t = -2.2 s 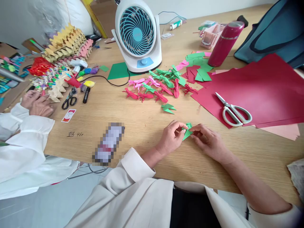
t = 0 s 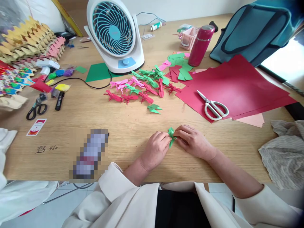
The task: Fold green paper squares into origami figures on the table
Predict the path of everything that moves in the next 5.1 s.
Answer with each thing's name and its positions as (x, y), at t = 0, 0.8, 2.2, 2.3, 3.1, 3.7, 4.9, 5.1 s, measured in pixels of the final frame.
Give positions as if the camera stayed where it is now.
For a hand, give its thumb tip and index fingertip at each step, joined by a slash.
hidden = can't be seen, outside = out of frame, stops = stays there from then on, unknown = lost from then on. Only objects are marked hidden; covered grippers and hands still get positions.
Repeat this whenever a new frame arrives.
left hand: (171, 141)/(173, 142) (170, 141)/(173, 141) (170, 142)/(174, 138) (170, 143)/(174, 137) (169, 144)/(174, 136) (169, 143)/(174, 135) (170, 142)/(174, 137) (170, 141)/(173, 138)
right hand: (176, 138)/(173, 139) (178, 135)/(175, 135) (176, 132)/(174, 126) (176, 132)/(174, 126) (179, 133)/(172, 133) (182, 141)/(172, 137) (180, 141)/(173, 139) (180, 141)/(174, 139)

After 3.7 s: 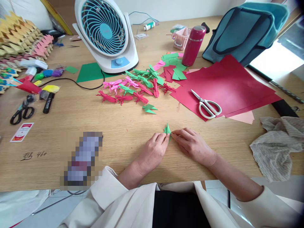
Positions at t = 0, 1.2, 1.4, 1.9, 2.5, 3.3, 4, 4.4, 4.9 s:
green origami paper piece: (167, 130) (168, 132) (168, 132) (167, 136) (166, 136) (168, 138) stops
left hand: (165, 143)/(169, 135) (166, 142)/(170, 137) (167, 141)/(169, 138) (163, 141)/(170, 136) (160, 138)/(166, 135) (164, 133)/(165, 132) (160, 143)/(168, 137) (162, 145)/(168, 137) (166, 153)/(167, 136)

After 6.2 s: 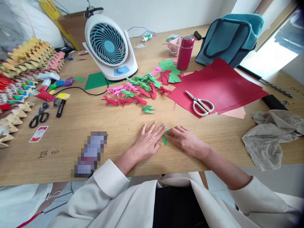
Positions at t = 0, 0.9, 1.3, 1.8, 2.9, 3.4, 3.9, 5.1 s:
left hand: (158, 141)/(167, 128) (164, 134)/(168, 129) (164, 136)/(169, 129) (161, 138)/(168, 134) (160, 140)/(167, 136) (159, 138)/(167, 135) (158, 138)/(166, 134) (163, 132)/(163, 132)
right hand: (171, 141)/(163, 136) (171, 136)/(166, 137) (171, 134)/(169, 135) (169, 137)/(168, 134) (167, 139)/(168, 134) (166, 136)/(167, 132) (165, 140)/(167, 133) (168, 132)/(171, 134)

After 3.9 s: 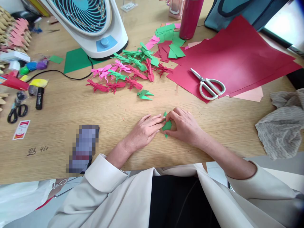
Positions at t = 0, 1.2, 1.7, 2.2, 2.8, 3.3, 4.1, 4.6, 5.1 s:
green origami paper piece: (167, 125) (167, 126) (170, 108) (157, 104) (159, 114) (159, 113) (164, 109) (161, 110) (162, 112)
left hand: (158, 129)/(167, 124) (163, 122)/(163, 122) (168, 106)/(164, 102) (162, 102)/(155, 106) (163, 105)/(161, 109) (165, 110)/(162, 101) (159, 108)/(160, 111) (164, 110)/(161, 111) (161, 112)/(160, 111)
right hand: (165, 131)/(168, 122) (169, 122)/(172, 124) (168, 110)/(173, 109) (154, 108)/(162, 109) (162, 105)/(164, 106) (163, 105)/(166, 109) (168, 110)/(169, 108) stops

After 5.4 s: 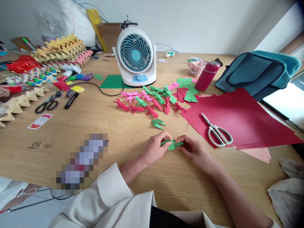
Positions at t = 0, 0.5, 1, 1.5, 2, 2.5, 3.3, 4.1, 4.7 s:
left hand: (170, 144)/(172, 143) (167, 145)/(172, 144) (166, 147)/(172, 148) (167, 155)/(169, 155) (169, 155)/(168, 156) (170, 157)/(168, 157) (170, 155)/(166, 158) (169, 154)/(166, 157) (168, 153)/(166, 156)
right hand: (178, 148)/(175, 145) (178, 151)/(174, 147) (173, 154)/(172, 154) (173, 153)/(173, 156) (173, 154)/(172, 155) (173, 154)/(174, 157) (173, 155)/(174, 157) (179, 153)/(178, 156) (175, 153)/(175, 156)

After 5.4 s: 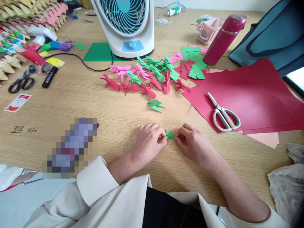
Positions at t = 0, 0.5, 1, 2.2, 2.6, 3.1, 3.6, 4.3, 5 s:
green origami paper piece: (169, 134) (169, 134) (169, 134) (165, 135) (164, 134) (163, 133) (164, 134) (165, 134) (168, 135)
left hand: (163, 137)/(162, 139) (163, 137)/(162, 139) (162, 137)/(162, 139) (159, 137)/(162, 139) (159, 146)/(165, 139) (158, 146)/(165, 138) (157, 148)/(163, 139) (163, 151)/(167, 139) (164, 149)/(167, 139)
right hand: (178, 137)/(179, 140) (177, 138)/(179, 141) (178, 137)/(179, 140) (173, 144)/(168, 144) (174, 144)/(168, 145) (173, 145)/(167, 144) (177, 145)/(170, 145) (183, 144)/(177, 146) (177, 139)/(169, 137)

